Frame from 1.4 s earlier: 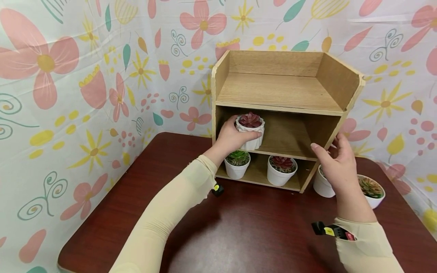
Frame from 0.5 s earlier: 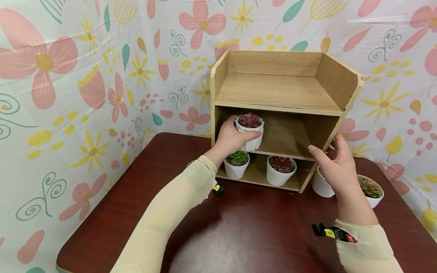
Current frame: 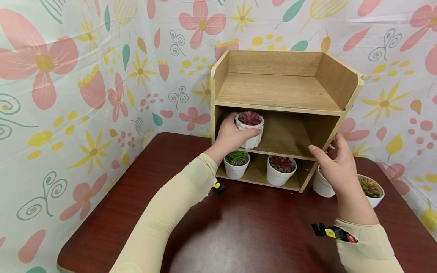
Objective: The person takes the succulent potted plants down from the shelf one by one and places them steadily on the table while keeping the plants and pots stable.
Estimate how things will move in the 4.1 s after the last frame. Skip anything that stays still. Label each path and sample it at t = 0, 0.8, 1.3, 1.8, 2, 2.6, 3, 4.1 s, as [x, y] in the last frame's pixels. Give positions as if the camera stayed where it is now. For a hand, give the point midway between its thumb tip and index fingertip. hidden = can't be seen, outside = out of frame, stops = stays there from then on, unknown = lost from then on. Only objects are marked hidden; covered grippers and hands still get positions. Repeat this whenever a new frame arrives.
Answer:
ribbed white pot with pink succulent: [250, 130] [252, 129] [253, 129] [249, 133] [246, 135] [241, 139] [237, 141] [214, 139]
left hand: [259, 123] [262, 119] [263, 119] [260, 127] [257, 129] [250, 134] [247, 136] [224, 133]

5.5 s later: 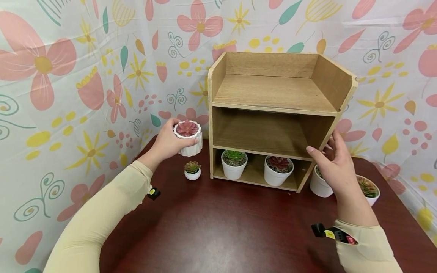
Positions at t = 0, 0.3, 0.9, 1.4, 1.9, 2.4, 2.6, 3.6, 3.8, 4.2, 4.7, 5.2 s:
ribbed white pot with pink succulent: [188, 138] [185, 137] [182, 140] [180, 143] [182, 147] [181, 150] [182, 151] [182, 154] stops
left hand: [197, 132] [193, 131] [191, 135] [189, 138] [188, 144] [188, 148] [188, 148] [189, 152] stops

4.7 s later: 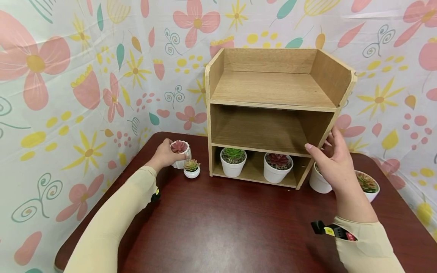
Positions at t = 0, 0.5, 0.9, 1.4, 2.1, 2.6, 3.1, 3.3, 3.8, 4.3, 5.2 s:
left hand: [188, 151] [187, 152] [187, 153] [188, 152] [180, 138] [194, 131] [205, 120] [207, 118] [213, 117] [217, 122] [217, 122]
right hand: [321, 131] [322, 132] [323, 132] [324, 131] [338, 139] [337, 160] [320, 168] [314, 169] [302, 170] [297, 167] [285, 163]

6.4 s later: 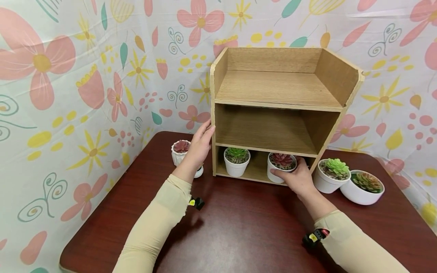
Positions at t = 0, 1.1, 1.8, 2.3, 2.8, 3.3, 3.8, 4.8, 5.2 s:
smooth tapered white pot with red succulent: [281, 168] [278, 169] [274, 172] [274, 174] [277, 174] [282, 175] [289, 176] [315, 180] [328, 181]
right hand: [289, 162] [286, 165] [283, 168] [281, 169] [284, 170] [290, 170] [297, 171] [323, 175] [337, 177]

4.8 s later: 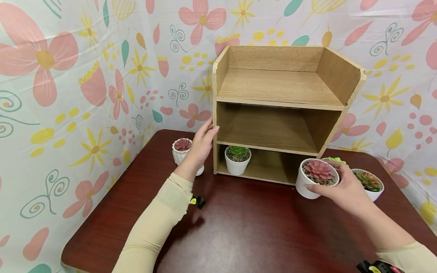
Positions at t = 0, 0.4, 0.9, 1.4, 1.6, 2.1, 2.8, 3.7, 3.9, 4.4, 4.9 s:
smooth tapered white pot with red succulent: [315, 178] [329, 180] [345, 186] [356, 191] [358, 194] [359, 197] stops
right hand: [324, 173] [338, 176] [353, 182] [356, 186] [360, 190] [366, 193] [370, 193] stops

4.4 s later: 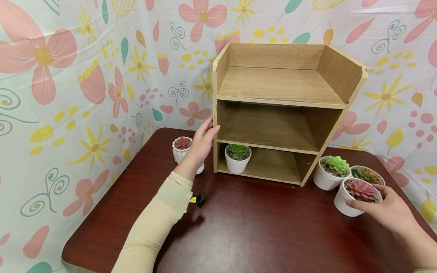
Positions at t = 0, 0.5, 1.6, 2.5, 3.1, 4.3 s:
left hand: [224, 120] [224, 120] [217, 129] [229, 150] [235, 158] [243, 154]
right hand: [369, 193] [370, 191] [366, 161] [341, 141] [331, 134] [331, 131]

